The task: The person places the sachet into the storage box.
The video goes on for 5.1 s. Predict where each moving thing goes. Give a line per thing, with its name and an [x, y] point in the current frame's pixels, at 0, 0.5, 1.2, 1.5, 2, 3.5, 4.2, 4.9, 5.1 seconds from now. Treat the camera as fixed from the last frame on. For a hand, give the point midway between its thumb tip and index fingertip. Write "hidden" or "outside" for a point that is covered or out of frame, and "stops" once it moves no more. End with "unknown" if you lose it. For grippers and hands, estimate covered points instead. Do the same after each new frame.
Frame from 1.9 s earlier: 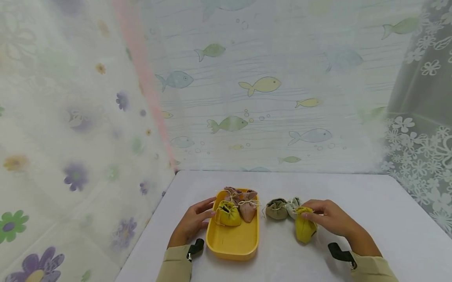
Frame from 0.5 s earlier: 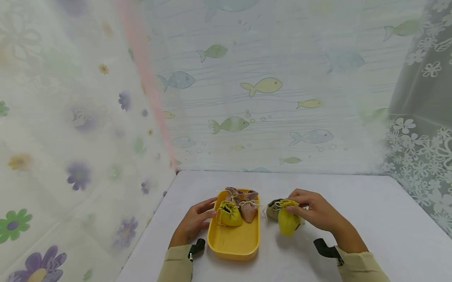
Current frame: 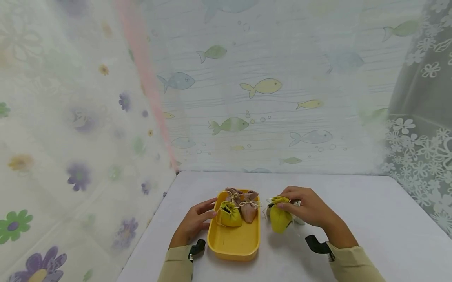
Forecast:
yellow drawstring sachet: [280, 216] [270, 213] [255, 210] [249, 209] [243, 211] [246, 225] stops
right hand: [274, 205] [263, 202] [250, 200] [246, 199] [242, 203] [239, 213] [243, 208] [265, 202] [269, 201]

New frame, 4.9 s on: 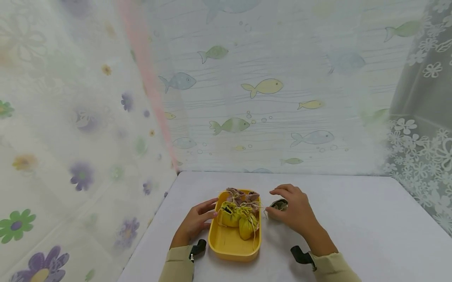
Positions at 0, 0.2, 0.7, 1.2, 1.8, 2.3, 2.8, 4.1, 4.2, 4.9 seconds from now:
olive-gray drawstring sachet: [278, 208] [278, 208] [278, 208] [279, 206] [279, 208] [278, 210] [277, 210] [267, 207] [265, 208] [253, 214]
right hand: [266, 202] [270, 201] [272, 204] [271, 205] [273, 202] [276, 200] [277, 199] [267, 190] [265, 191] [250, 196]

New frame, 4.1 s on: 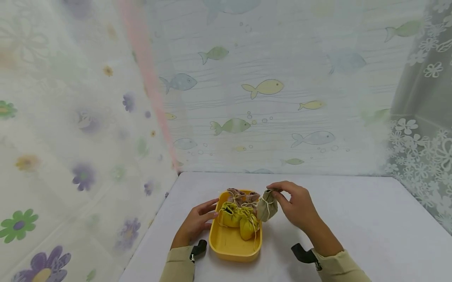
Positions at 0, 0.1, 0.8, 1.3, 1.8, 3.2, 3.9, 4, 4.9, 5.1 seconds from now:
olive-gray drawstring sachet: [267, 207] [266, 208] [254, 214] [241, 222] [232, 230] [226, 238] stops
right hand: [268, 191] [266, 192] [250, 196] [239, 203] [227, 214] [220, 223] [235, 215] [239, 213] [282, 203] [286, 203]

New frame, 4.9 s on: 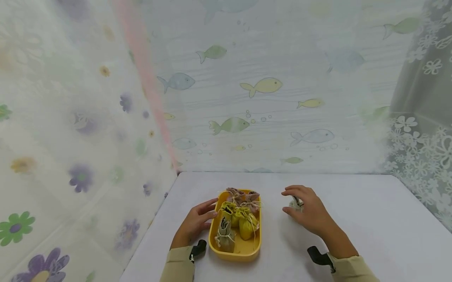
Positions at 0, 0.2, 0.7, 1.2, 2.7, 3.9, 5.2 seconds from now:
pale gray-white drawstring sachet: [296, 205] [296, 205] [296, 205] [297, 209] [299, 211] [276, 215] [247, 234]
right hand: [281, 202] [285, 202] [295, 201] [294, 201] [296, 199] [271, 200] [240, 219]

